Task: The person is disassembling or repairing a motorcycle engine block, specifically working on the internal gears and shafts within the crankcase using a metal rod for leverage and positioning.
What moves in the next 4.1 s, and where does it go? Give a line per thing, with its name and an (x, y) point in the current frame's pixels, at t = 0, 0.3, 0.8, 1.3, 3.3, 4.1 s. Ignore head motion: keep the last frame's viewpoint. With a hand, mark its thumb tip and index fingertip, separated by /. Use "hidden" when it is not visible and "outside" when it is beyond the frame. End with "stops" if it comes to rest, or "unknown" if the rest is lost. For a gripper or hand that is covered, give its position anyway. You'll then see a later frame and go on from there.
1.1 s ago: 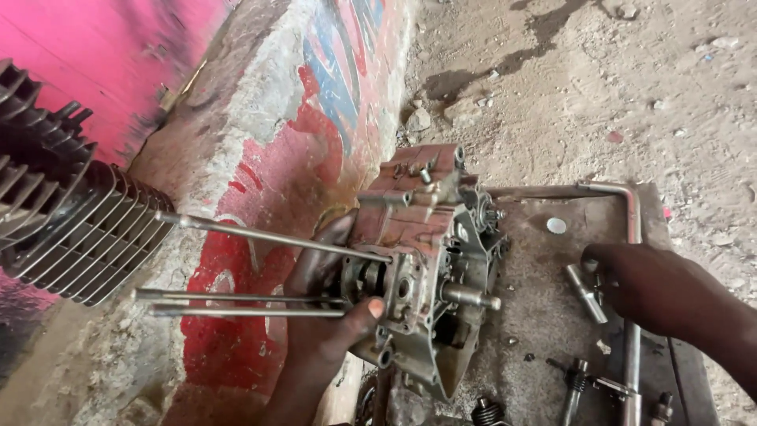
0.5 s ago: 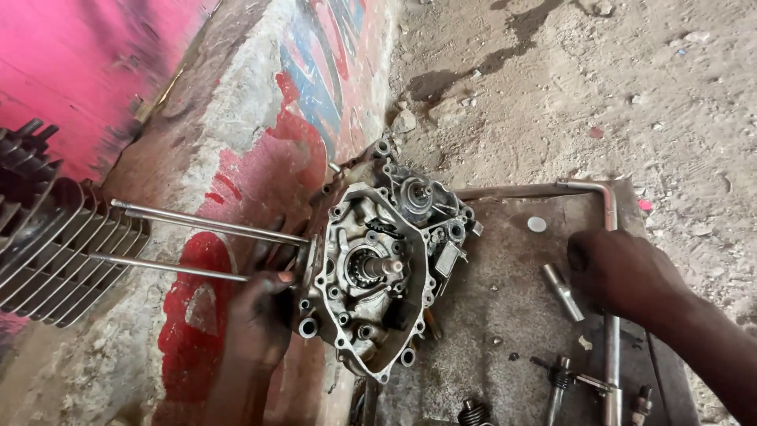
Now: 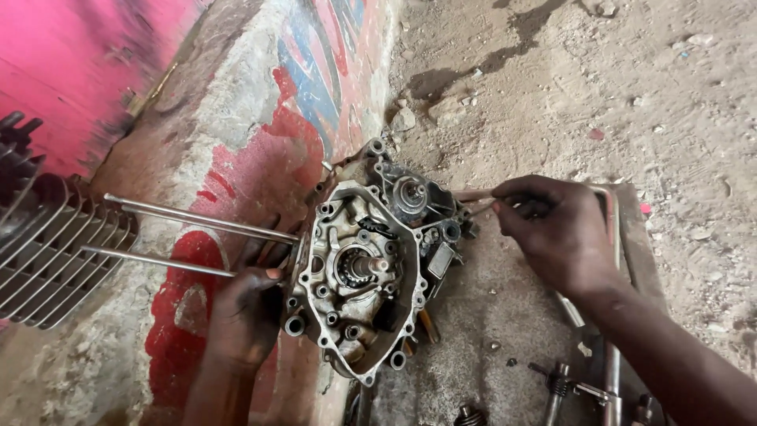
long L-shaped socket wrench: (613, 346) (613, 346) (613, 346) (613, 346) (710, 136) (639, 150)
small metal bolt: (484, 208) (477, 217) (476, 223) (476, 223) hidden hidden
right hand: (497, 213)/(493, 199) (484, 218)/(478, 207) (485, 230)/(478, 228) (483, 231)/(473, 217) (731, 140)/(741, 153) (742, 94)/(647, 119)

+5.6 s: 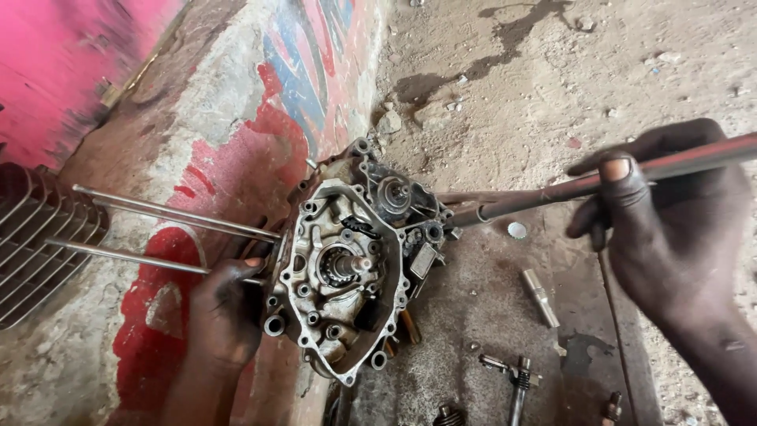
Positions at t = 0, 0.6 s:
long L-shaped socket wrench: (656, 169) (651, 153)
left hand: (253, 263)/(259, 261) (253, 262)/(267, 217)
right hand: (604, 156)/(635, 153) (567, 159)/(584, 174)

